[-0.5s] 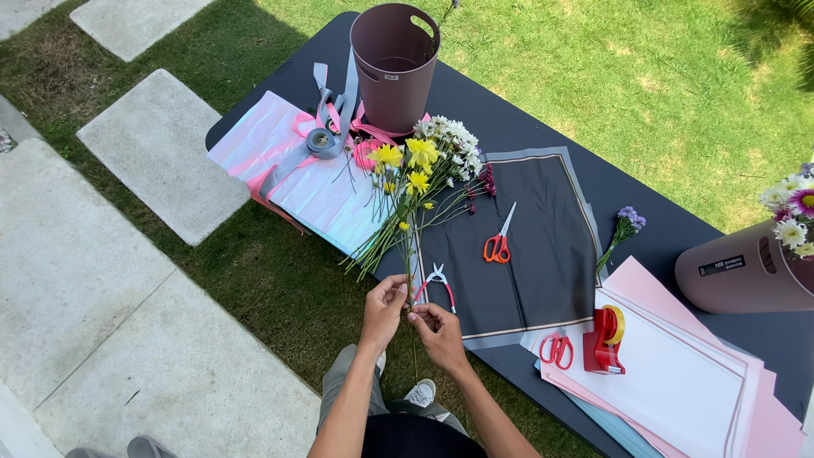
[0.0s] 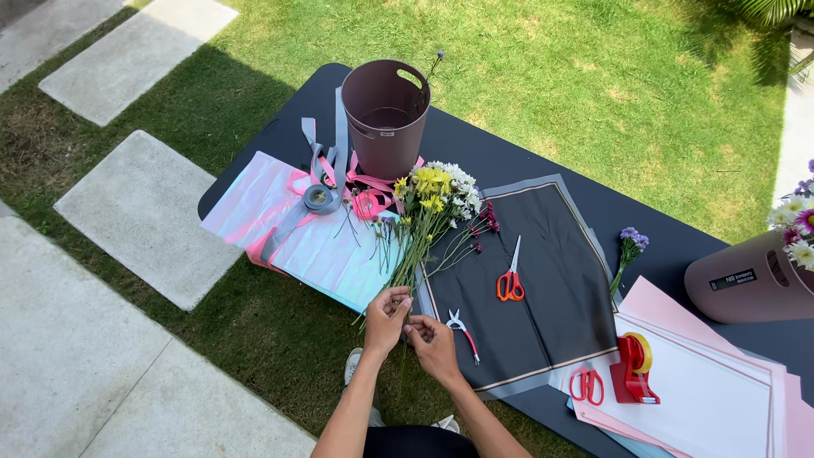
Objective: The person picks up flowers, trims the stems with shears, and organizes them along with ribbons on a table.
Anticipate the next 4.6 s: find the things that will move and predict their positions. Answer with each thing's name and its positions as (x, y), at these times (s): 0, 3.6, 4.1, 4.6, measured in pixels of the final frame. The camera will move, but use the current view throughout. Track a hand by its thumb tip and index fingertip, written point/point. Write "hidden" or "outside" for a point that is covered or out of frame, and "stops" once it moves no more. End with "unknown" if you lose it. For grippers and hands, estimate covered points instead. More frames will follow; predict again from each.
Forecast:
yellow chrysanthemum stem: (424, 223) (566, 208) (566, 208) hidden
right hand: (406, 326)/(402, 324) outside outside outside

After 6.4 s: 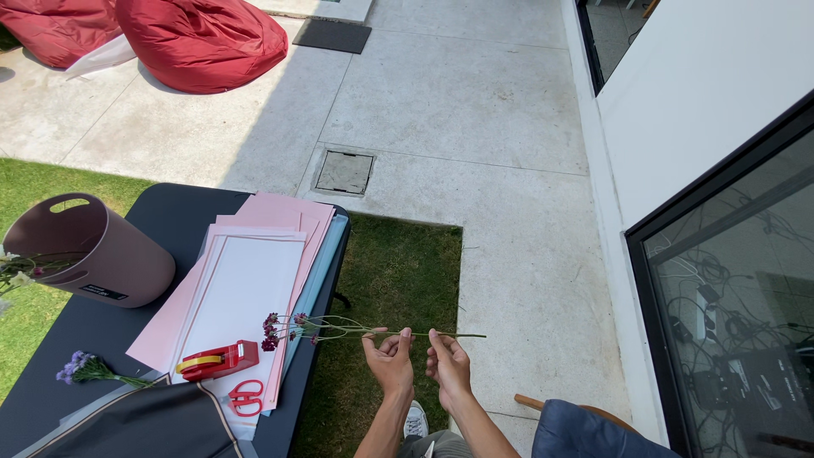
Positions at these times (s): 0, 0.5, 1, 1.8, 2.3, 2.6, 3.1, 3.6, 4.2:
dark burgundy flower stem: (343, 329) (340, 331) (340, 320) (349, 270) (368, 251) (417, 238) (420, 236) (357, 264) outside
left hand: (407, 330)/(387, 332) (402, 324)/(385, 327) (403, 316)/(386, 320) (415, 289)/(399, 285) (414, 286)/(397, 272) (435, 295)/(421, 274) (434, 291)/(431, 286) (374, 319)/(375, 315) outside
right hand: (432, 333)/(433, 337) (445, 330)/(445, 339) (448, 324)/(447, 313) (445, 324)/(443, 315) (460, 331)/(459, 324) (432, 330)/(431, 323) (433, 330)/(435, 331) (389, 337)/(386, 327) outside

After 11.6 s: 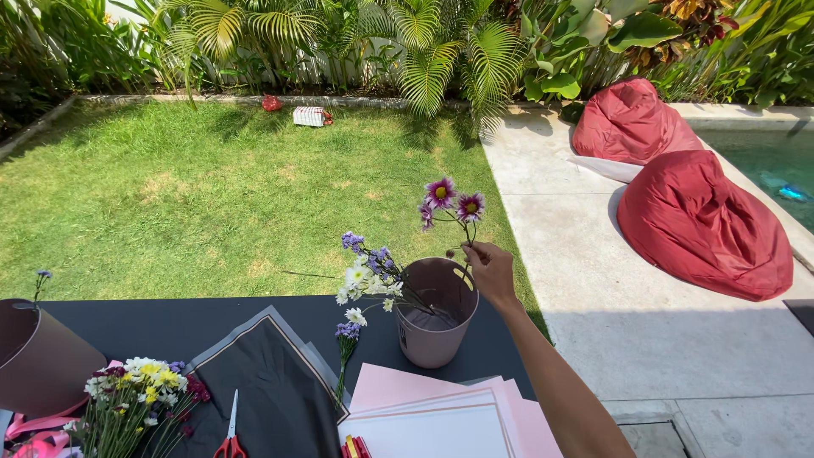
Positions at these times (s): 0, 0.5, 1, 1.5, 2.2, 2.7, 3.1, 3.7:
pink-purple daisy stem: (459, 226) (655, 245) outside outside outside outside outside outside
right hand: (466, 249)/(465, 244) (622, 267)/(621, 262) outside outside outside outside outside outside

